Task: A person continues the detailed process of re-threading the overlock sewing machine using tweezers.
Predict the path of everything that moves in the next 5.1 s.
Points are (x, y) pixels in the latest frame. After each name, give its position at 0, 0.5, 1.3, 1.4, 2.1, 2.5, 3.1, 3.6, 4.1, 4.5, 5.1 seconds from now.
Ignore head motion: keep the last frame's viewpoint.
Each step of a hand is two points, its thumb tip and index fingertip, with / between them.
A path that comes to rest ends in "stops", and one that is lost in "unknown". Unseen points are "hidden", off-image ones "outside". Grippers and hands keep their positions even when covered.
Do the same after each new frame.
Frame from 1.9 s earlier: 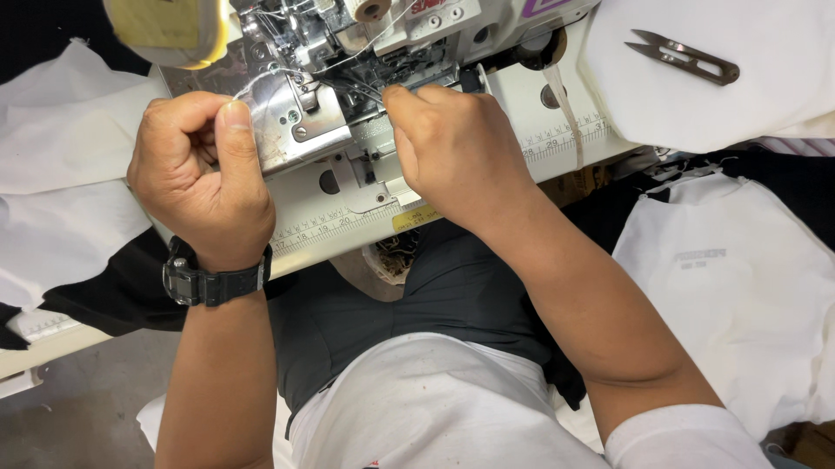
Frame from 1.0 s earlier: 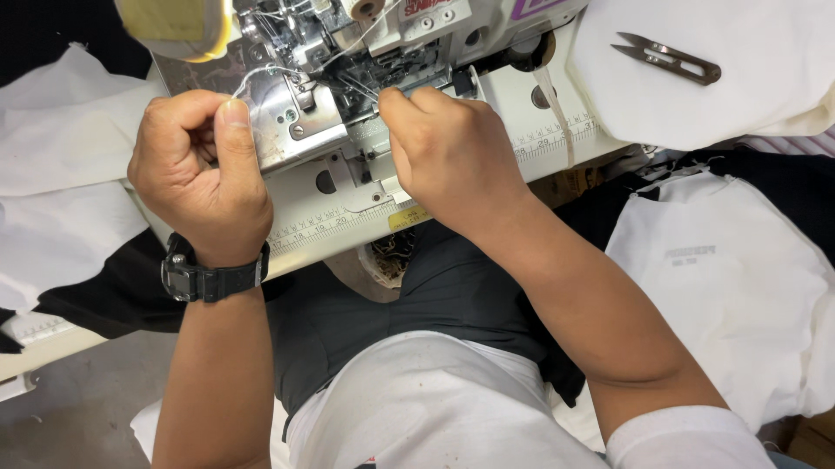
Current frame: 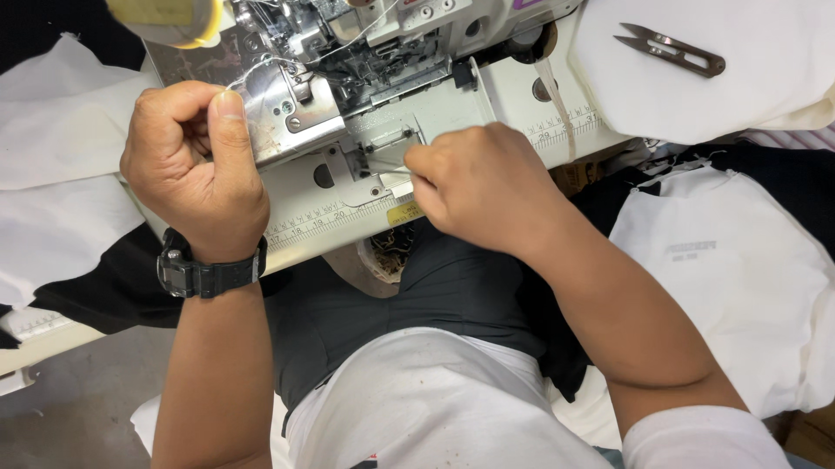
curved metal tweezers: (398, 165) (413, 160) (416, 155) (424, 171) (530, 133) (500, 181) (360, 233) (409, 206) (417, 206) (407, 212) (396, 219)
white sewing thread: (260, 63) (255, 62) (241, 57) (242, 74) (254, 92) (313, 158) (326, 167) (383, 140) (386, 137) (392, 133) (396, 126)
left hand: (224, 101)/(227, 116) (223, 100)/(227, 116) (219, 100)/(224, 117) (220, 102)/(228, 118) (216, 128)/(232, 149) (309, 230)/(305, 232) (327, 249)/(335, 244) (349, 263)/(344, 282) (379, 237)/(360, 199) (371, 233)/(380, 234) (351, 234)/(370, 271)
right hand: (431, 183)/(456, 194) (439, 164)/(467, 177) (434, 174)/(430, 165) (445, 180)/(442, 167) (539, 163)/(532, 159) (494, 201)/(489, 187) (352, 231)/(316, 213) (377, 214)/(379, 223) (386, 214)/(386, 223) (386, 231)/(382, 223) (376, 242)/(369, 231)

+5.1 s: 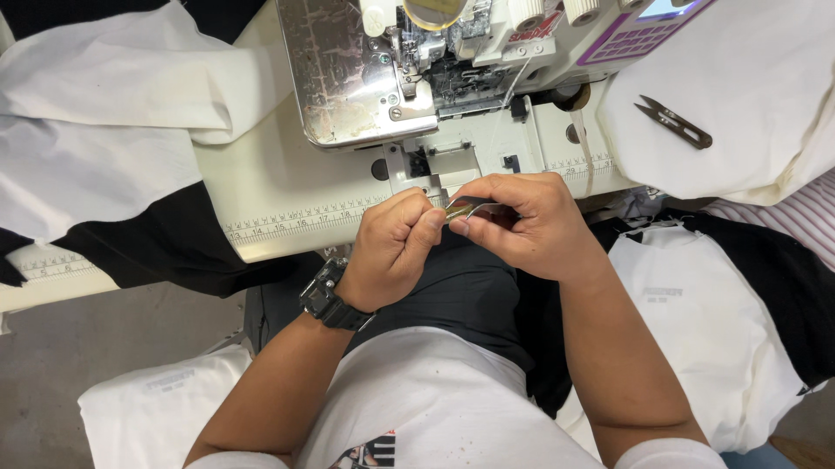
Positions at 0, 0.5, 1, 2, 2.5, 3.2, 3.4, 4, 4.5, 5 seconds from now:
curved metal tweezers: (478, 206) (488, 205) (491, 203) (468, 241) (475, 231) (480, 220) (502, 191) (449, 251) (438, 278) (459, 280)
white sewing thread: (496, 130) (472, 141) (506, 116) (497, 138) (498, 132) (478, 118) (429, 151) (436, 173) (402, 141) (411, 131)
left hand: (436, 212)/(438, 250) (449, 227)/(446, 196) (449, 215)/(450, 227) (416, 206)/(412, 252) (441, 224)/(441, 196) (427, 211)/(432, 219) (400, 205)/(413, 223) (388, 204)/(408, 231) (381, 190)/(401, 212) (364, 161)/(368, 189)
right hand: (455, 223)/(452, 213) (461, 210)/(454, 212) (465, 213)/(472, 203) (432, 221)/(424, 221) (447, 214)/(436, 219) (446, 219)/(446, 195) (500, 215)/(484, 187) (445, 253)/(430, 248) (432, 266)/(416, 269) (452, 269)/(436, 276)

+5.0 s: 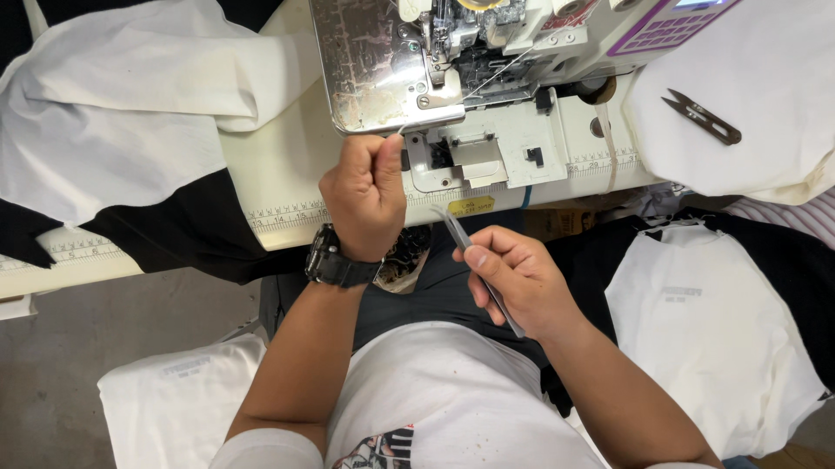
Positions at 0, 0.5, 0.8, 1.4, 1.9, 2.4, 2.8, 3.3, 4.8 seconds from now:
curved metal tweezers: (480, 270) (465, 227) (445, 238) (433, 256) (488, 239) (477, 244) (486, 239) (576, 171) (554, 148)
white sewing thread: (437, 117) (441, 142) (441, 129) (438, 128) (468, 156) (468, 157) (470, 148) (536, 88) (546, 73)
left hand: (390, 147)/(392, 176) (388, 173)/(408, 203) (398, 156)/(415, 189) (391, 145)/(408, 176) (419, 180)/(434, 216) (412, 188)/(430, 221) (406, 191)/(433, 216) (379, 222)/(388, 224) (400, 196)/(380, 206)
right hand: (473, 259)/(456, 266) (463, 244)/(462, 232) (450, 258)/(454, 243) (443, 274)/(432, 278) (491, 234)/(475, 231) (474, 241)/(461, 241) (480, 233)/(470, 237) (573, 153)/(568, 159) (546, 127)/(541, 139)

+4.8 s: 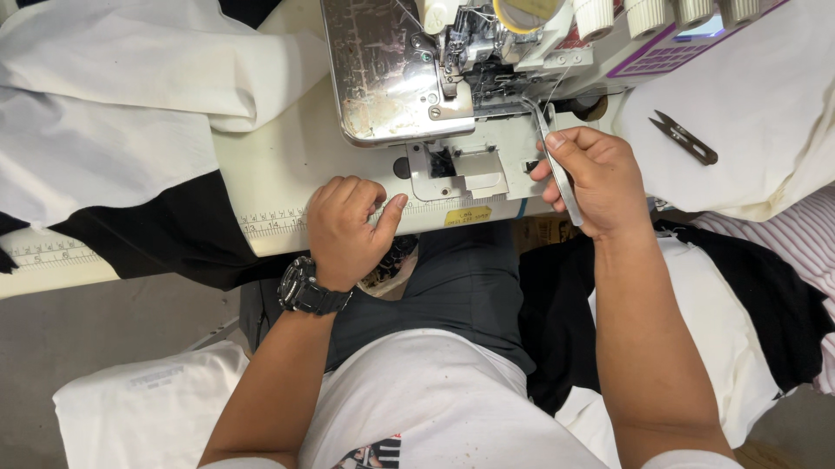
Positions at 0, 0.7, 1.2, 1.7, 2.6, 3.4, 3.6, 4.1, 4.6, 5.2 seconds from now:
curved metal tweezers: (556, 162) (563, 132) (597, 131) (544, 129) (545, 108) (529, 113) (534, 110) (526, 111) (523, 113) (505, 115)
white sewing thread: (552, 89) (520, 126) (519, 121) (515, 108) (518, 98) hidden hidden hidden hidden hidden
right hand: (550, 141)/(543, 152) (563, 138)/(565, 132) (600, 147)/(606, 148) (549, 142)/(552, 138) (574, 130)/(580, 145) (545, 134)/(555, 142) (550, 129)/(560, 140) (544, 134)/(555, 148) (539, 131)/(545, 137) (542, 133)/(537, 137)

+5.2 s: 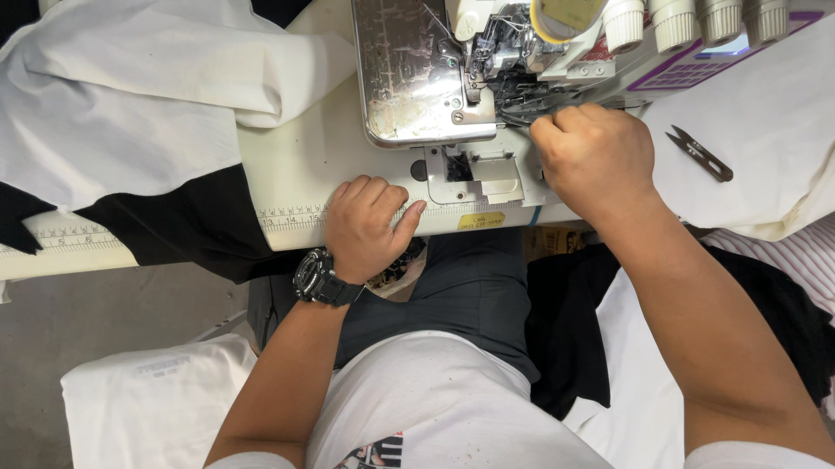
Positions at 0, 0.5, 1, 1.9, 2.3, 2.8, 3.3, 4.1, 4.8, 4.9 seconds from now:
curved metal tweezers: (523, 122) (522, 122) (524, 127) (528, 130) (541, 130) (539, 117) (537, 117) (535, 114) (540, 149) (541, 150)
left hand: (422, 209)/(403, 212) (423, 211)/(403, 212) (423, 210)/(404, 212) (423, 211)/(404, 212) (424, 210)/(404, 211) (425, 209)/(405, 210) (425, 208)/(405, 210) (424, 209)/(405, 210) (453, 197)/(438, 192) (478, 188)/(466, 171)
right hand: (559, 141)/(554, 145) (560, 142)/(553, 145) (552, 139)/(550, 148) (548, 143)/(556, 159) (561, 144)/(568, 158) (563, 131)/(570, 146) (563, 131)/(569, 144) (564, 128)/(571, 142) (560, 161)/(563, 173) (559, 163)/(559, 173)

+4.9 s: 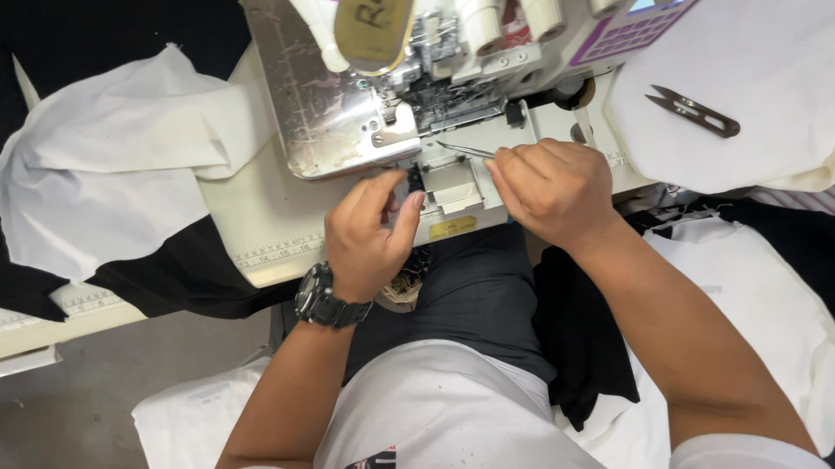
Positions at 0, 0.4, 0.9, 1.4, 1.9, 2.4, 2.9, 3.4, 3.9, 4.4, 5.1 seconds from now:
curved metal tweezers: (478, 152) (488, 158) (486, 159) (486, 160) (472, 149) (446, 143) (485, 167) (637, 188) (702, 27) hidden hidden
white sewing thread: (433, 141) (446, 146) (443, 151) (444, 150) (422, 159) (421, 172) (420, 167) (395, 191) (388, 197) (392, 197) (410, 211)
left hand: (420, 203)/(407, 188) (443, 171)/(439, 155) (436, 166)/(438, 159) (438, 160)/(445, 157) (426, 186)/(432, 187) (414, 190)/(420, 192) (412, 193)/(418, 197) (373, 229)/(379, 233) (360, 250)/(366, 252) (365, 244)/(369, 249) (397, 271)/(397, 276)
right hand: (499, 163)/(503, 173) (505, 164)/(508, 172) (506, 164)/(510, 172) (506, 165)/(510, 171) (467, 151)/(473, 126) (448, 123)/(445, 122) (494, 161)/(485, 162) (646, 147)/(621, 181) outside outside outside

